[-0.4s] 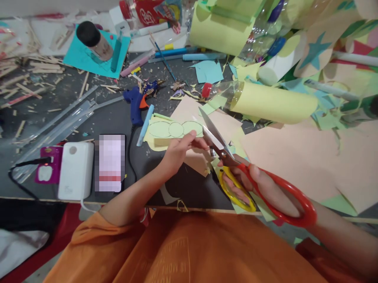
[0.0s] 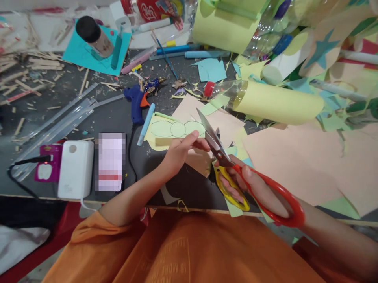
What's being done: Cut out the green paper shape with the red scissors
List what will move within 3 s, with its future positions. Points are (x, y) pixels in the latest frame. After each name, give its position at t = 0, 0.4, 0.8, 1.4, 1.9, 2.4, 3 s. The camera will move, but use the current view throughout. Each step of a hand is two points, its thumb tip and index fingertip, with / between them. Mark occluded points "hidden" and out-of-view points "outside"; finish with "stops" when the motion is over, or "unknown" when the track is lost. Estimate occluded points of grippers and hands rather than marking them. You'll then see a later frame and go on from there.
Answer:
light green paper shape with drawn ovals: (178, 130) (179, 130) (179, 130) (179, 127) (181, 123) stops
scissors with red and yellow handles: (229, 165) (227, 163) (227, 163) (234, 163) (237, 164) (236, 163) (239, 163)
right hand: (240, 166)/(225, 180) (240, 163)/(226, 183) (239, 163)/(225, 179) (243, 169)/(231, 182) (244, 169)/(235, 180) (242, 171)/(225, 172) (245, 170)/(227, 169)

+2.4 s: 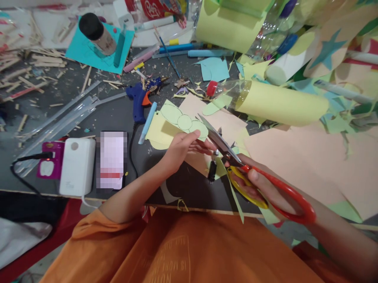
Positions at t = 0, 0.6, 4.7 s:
light green paper shape with drawn ovals: (184, 123) (184, 120) (198, 128)
left hand: (205, 130)/(212, 149) (203, 132)/(207, 148) (203, 131)/(200, 148)
right hand: (244, 171)/(226, 172) (247, 171)/(228, 169) (256, 169)/(230, 182)

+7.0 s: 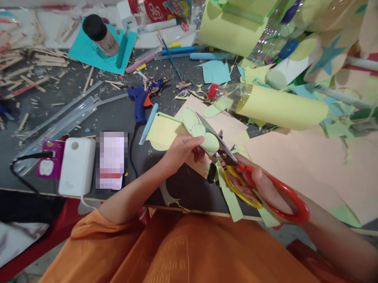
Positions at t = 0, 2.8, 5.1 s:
light green paper shape with drawn ovals: (199, 131) (205, 139) (205, 147)
left hand: (211, 137)/(204, 157) (210, 133)/(200, 152) (203, 135)/(200, 151)
right hand: (253, 168)/(222, 167) (259, 164)/(220, 176) unknown

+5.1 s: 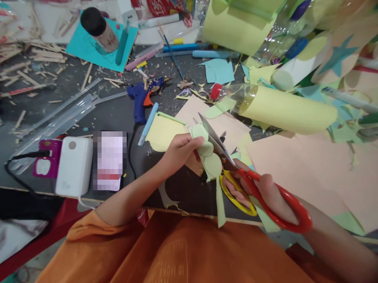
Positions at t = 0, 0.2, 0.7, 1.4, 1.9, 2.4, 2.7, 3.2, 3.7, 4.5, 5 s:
light green paper shape with drawn ovals: (206, 149) (207, 149) (205, 149) (199, 148) (199, 136) (200, 123) (190, 125) (178, 129) (178, 131) (180, 133) (183, 135)
scissors with red and yellow handles: hidden (234, 169) (235, 167) (243, 168) (252, 167) (250, 161) (239, 162) (230, 170) stops
left hand: (205, 137)/(201, 154) (206, 138)/(202, 155) (205, 138)/(202, 152) (205, 137)/(201, 150) (207, 137)/(197, 142) (198, 129)/(195, 125) (189, 128)/(196, 133) (191, 126)/(196, 138) (192, 128)/(200, 136) (196, 131)/(201, 143) (199, 135)/(201, 147)

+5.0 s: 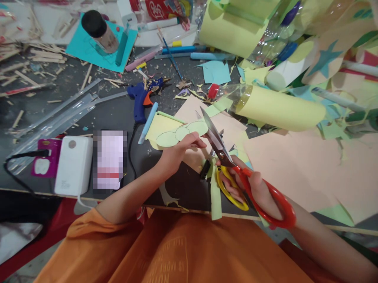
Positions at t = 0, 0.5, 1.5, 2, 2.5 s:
light green paper shape with drawn ovals: (182, 133) (181, 130) (184, 118) (186, 122) (189, 123)
left hand: (198, 133)/(200, 144) (197, 131)/(200, 143) (195, 125)/(194, 131) (199, 129)/(196, 134) (201, 132)/(198, 135)
right hand: (250, 172)/(215, 168) (254, 170)/(219, 167) (252, 177)/(226, 174) (267, 177)/(226, 174) unknown

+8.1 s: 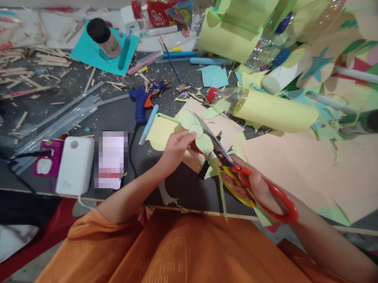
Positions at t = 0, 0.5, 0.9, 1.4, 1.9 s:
right hand: (253, 172)/(217, 171) (261, 179)/(221, 173) unknown

